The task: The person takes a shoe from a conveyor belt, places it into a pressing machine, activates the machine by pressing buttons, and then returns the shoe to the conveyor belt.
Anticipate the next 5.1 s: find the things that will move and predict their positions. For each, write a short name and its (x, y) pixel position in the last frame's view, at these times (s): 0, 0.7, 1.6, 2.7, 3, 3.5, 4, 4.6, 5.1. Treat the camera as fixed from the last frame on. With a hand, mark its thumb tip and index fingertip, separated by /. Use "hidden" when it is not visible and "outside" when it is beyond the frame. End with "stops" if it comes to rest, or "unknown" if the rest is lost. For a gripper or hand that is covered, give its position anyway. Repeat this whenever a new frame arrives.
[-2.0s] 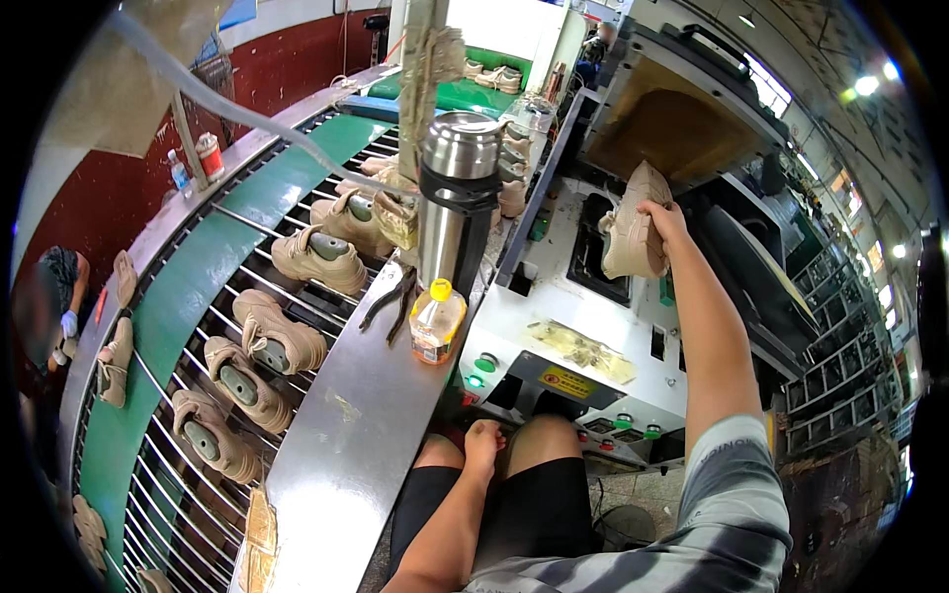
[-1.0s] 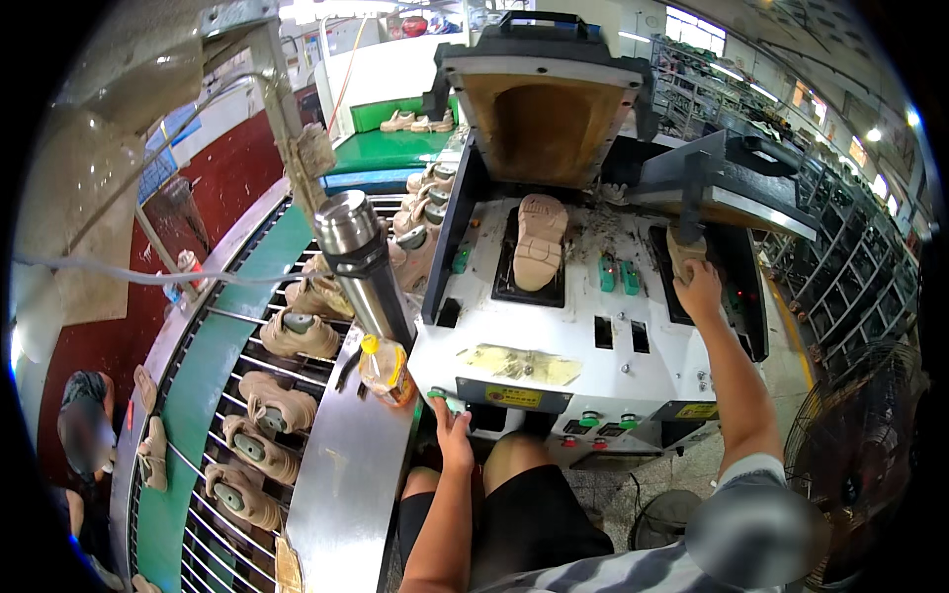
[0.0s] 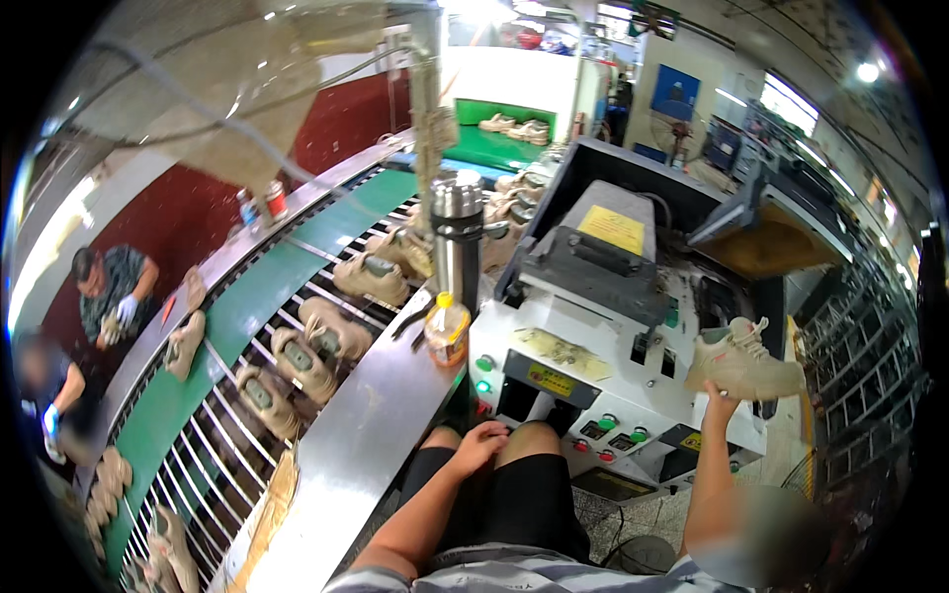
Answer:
beige sneaker: (744, 365) (277, 494) (234, 434) (247, 426) stops
left hand: (505, 440)/(508, 428) (267, 537)/(270, 503) (251, 442)/(225, 437) (368, 395)/(366, 398) stops
right hand: (710, 382)/(729, 372) (556, 454)/(555, 435) (582, 515)/(588, 516) (573, 525)/(577, 530) stops

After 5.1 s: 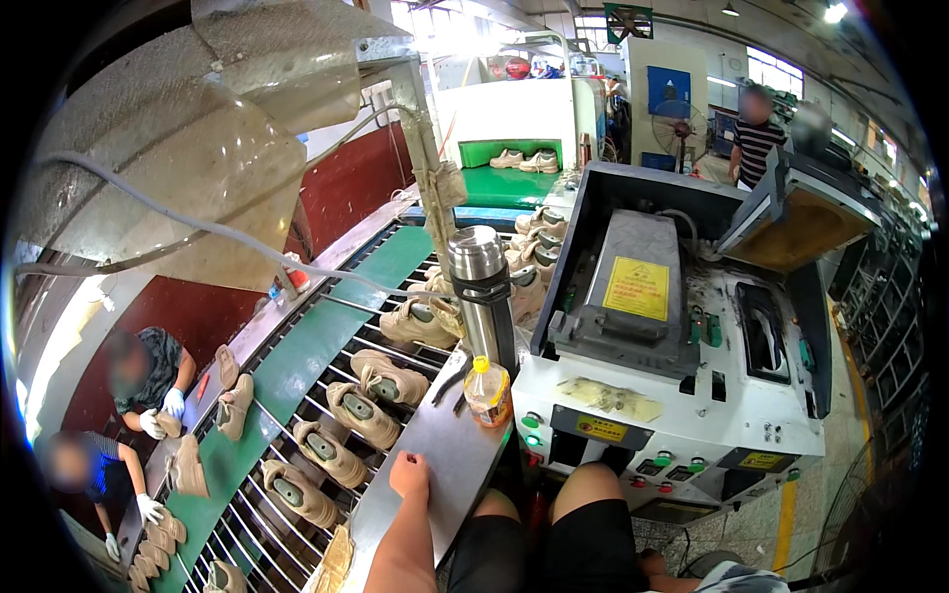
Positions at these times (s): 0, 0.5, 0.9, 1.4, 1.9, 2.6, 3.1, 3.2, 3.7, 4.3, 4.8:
beige sneaker: (188, 467) (188, 467) (188, 467) (213, 472) (220, 477) (442, 494) (804, 376) (813, 338) (778, 329) (784, 331) (787, 346)
left hand: (416, 457)/(413, 461) (414, 458)/(413, 458) (243, 502)/(236, 503) (234, 492)/(216, 502) (231, 487)/(222, 492) (419, 552)/(430, 515) (524, 500)/(527, 498) (506, 501)/(509, 503) (526, 503)/(528, 502) (534, 506)/(535, 504) (637, 512)/(637, 507)
right hand: (635, 554)/(639, 558) (646, 499)/(653, 497) (430, 522)/(425, 516) (386, 560)/(388, 559) (385, 561)/(385, 560) (478, 534)/(493, 474) (812, 392)/(817, 366) (822, 341)/(839, 321) (774, 324)/(792, 312) (774, 347)/(786, 330) (804, 436)/(805, 439)

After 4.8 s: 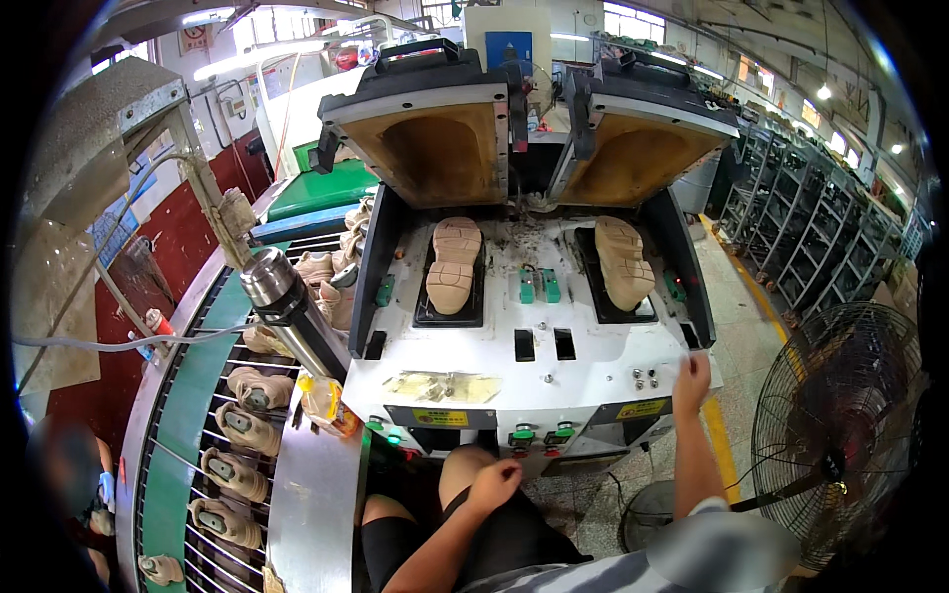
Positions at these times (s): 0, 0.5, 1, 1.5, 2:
beige sneaker: (452, 265) (452, 265) (458, 261) (484, 248) (365, 408)
left hand: (518, 473)/(517, 468) (533, 460)/(539, 460) (429, 489)/(434, 486) (425, 484)/(431, 484) (324, 491)/(348, 446)
right hand: (681, 356)/(683, 358) (622, 461)/(631, 457) (437, 270)/(453, 245) (462, 286)/(505, 260) (383, 425)/(391, 407)

